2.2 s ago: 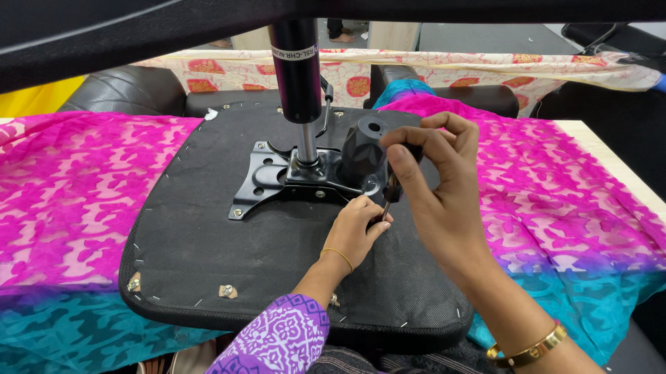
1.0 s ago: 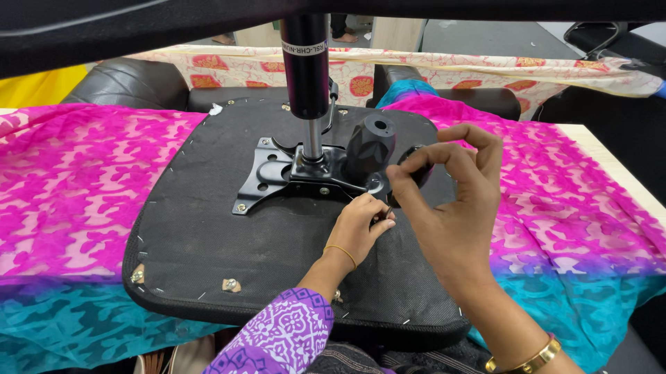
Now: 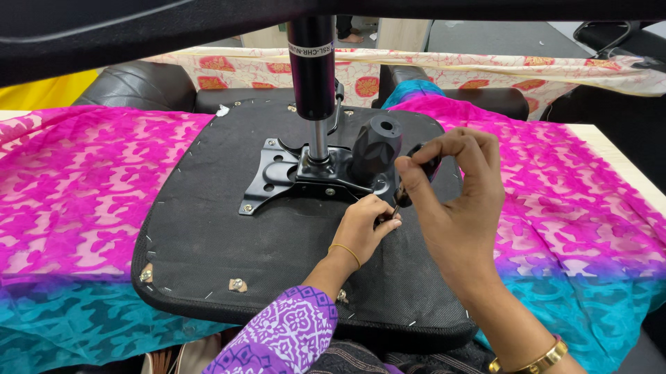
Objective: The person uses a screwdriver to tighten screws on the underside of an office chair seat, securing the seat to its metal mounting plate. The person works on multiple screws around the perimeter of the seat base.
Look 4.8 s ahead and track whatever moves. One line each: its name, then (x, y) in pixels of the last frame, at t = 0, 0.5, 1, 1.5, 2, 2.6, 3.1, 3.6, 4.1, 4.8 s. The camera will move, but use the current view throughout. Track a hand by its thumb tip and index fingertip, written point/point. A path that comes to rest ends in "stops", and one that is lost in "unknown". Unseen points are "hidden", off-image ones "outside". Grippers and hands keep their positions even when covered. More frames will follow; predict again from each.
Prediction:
black-handled screwdriver: (408, 185) (407, 184) (407, 186) (408, 187) (420, 182) (420, 182) (428, 178) (422, 182) (421, 183) (417, 184)
right hand: (402, 160)/(420, 153) (411, 150)/(417, 142) (408, 156)/(422, 148) (408, 160)/(420, 149) (434, 155)/(436, 138) (435, 157)/(440, 138) (444, 152)/(436, 127) (425, 158)/(422, 137) (428, 160)/(418, 140) (413, 168)/(413, 148)

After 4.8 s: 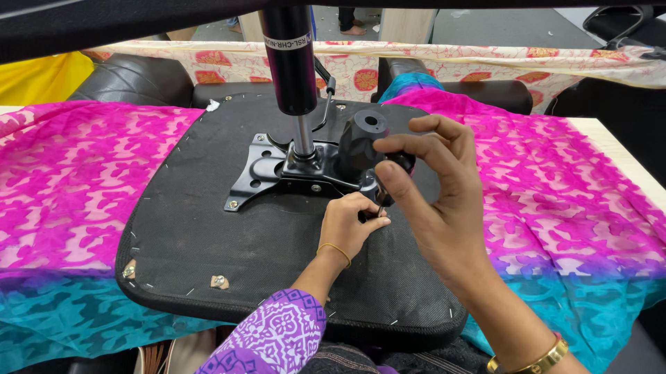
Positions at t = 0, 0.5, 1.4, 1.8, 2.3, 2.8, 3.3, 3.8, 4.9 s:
black-handled screwdriver: (390, 183) (404, 172) (399, 169) (393, 165) (392, 163) (386, 167) (398, 172) stops
left hand: (389, 220)/(381, 214) (389, 218)/(380, 214) (390, 221)/(380, 215) (388, 218)/(380, 211) (385, 219)/(385, 209) (387, 221)/(380, 212) (388, 222)/(377, 213) (392, 216)/(386, 212) (418, 199)/(396, 145)
right hand: (385, 166)/(387, 146) (431, 142)/(415, 129) (412, 151)/(413, 124) (409, 140)/(403, 122) (414, 128)/(397, 112) (406, 131)/(388, 122) (408, 131)/(401, 121) (421, 131)/(408, 120) (413, 142)/(395, 128)

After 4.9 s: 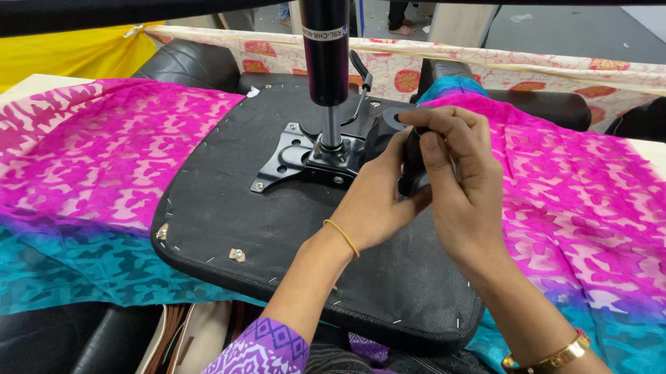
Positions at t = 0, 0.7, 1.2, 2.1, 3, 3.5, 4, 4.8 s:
black-handled screwdriver: (412, 166) (417, 156) (414, 153) (419, 166) (424, 153) (427, 156) (408, 159) (414, 152)
left hand: (429, 193)/(412, 137) (431, 172)/(412, 115) (429, 170)/(410, 112) (435, 183)/(409, 143) (421, 175)/(416, 138) (414, 195)/(410, 155) (393, 219)/(388, 206) (394, 214)/(386, 206)
right hand: (424, 132)/(408, 117) (439, 133)/(425, 104) (430, 136)/(416, 104) (419, 141)/(417, 118) (443, 141)/(436, 102) (454, 127)/(445, 91) (409, 123)/(406, 103) (431, 120)/(421, 103)

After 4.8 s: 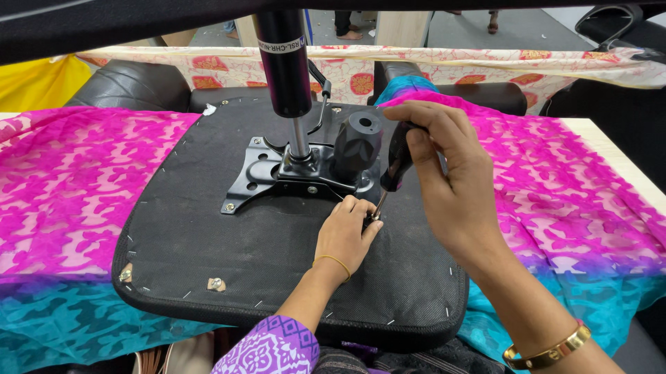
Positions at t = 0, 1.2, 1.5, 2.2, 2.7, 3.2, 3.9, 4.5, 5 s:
black-handled screwdriver: (396, 164) (392, 172) (372, 190) (480, 186) (400, 220) (400, 223) (397, 225) (399, 225) (401, 221)
left hand: (381, 222)/(372, 214) (380, 232)/(374, 212) (375, 220)/(376, 217) (382, 223)/(372, 221) (382, 219)/(372, 220) (376, 212)/(370, 223) (379, 210)/(369, 216) (387, 219)/(371, 220) (368, 222)/(358, 204)
right hand: (409, 132)/(397, 116) (410, 126)/(396, 112) (375, 154)/(369, 136) (505, 160)/(534, 157) (399, 258)/(415, 241) (397, 259)/(411, 243) (396, 259)/(412, 242) (394, 261)/(414, 235) (396, 259)/(415, 232)

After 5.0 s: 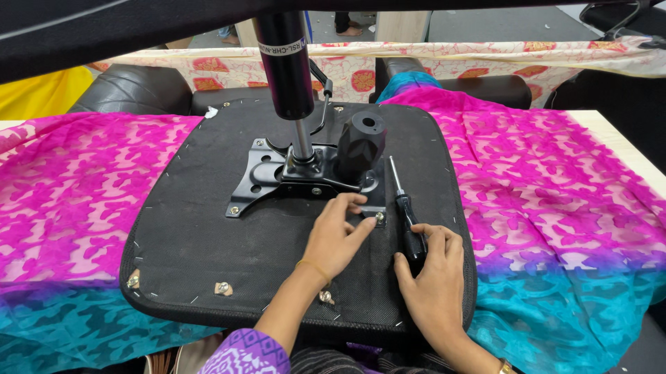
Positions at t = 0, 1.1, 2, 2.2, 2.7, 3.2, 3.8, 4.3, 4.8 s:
black-handled screwdriver: (407, 216) (404, 225) (404, 225) (404, 225) (385, 223) (412, 210) (92, 294) (221, 247) (69, 298)
upside-down black office chair: (295, 210) (298, 213) (320, 201) (320, 200) (297, 215) stops
left hand: (373, 220)/(362, 201) (168, 265)/(140, 294) (205, 262)/(205, 276) (209, 261)/(208, 280) (296, 280)/(283, 262) (261, 271)/(260, 267) (257, 283)/(258, 261) (265, 284)/(264, 266) (262, 289)/(262, 266)
right hand: (401, 256)/(420, 228) (463, 277)/(491, 272) (475, 242)/(494, 244) (475, 243)/(499, 245) (415, 245)/(416, 217) (493, 185)/(523, 164) (274, 182)/(294, 127) (362, 150)/(364, 110) (267, 192)/(273, 147)

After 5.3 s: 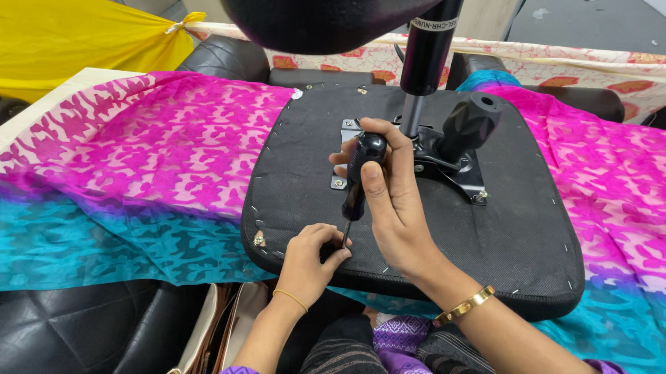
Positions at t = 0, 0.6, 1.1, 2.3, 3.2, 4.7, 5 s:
black-handled screwdriver: (357, 189) (356, 196) (342, 193) (326, 184) (329, 175) (340, 185) (338, 184)
left hand: (349, 254)/(345, 245) (349, 252)/(345, 244) (352, 250)/(342, 246) (348, 237)/(349, 232) (353, 235)/(351, 228) (346, 240)/(340, 232) (353, 243)/(341, 238)
right hand: (367, 166)/(360, 123) (372, 137)/(346, 164) (358, 131)/(338, 133) (467, 90)/(504, 62) (404, 44)/(441, 22) (316, 202)/(334, 165) (330, 208)/(336, 178)

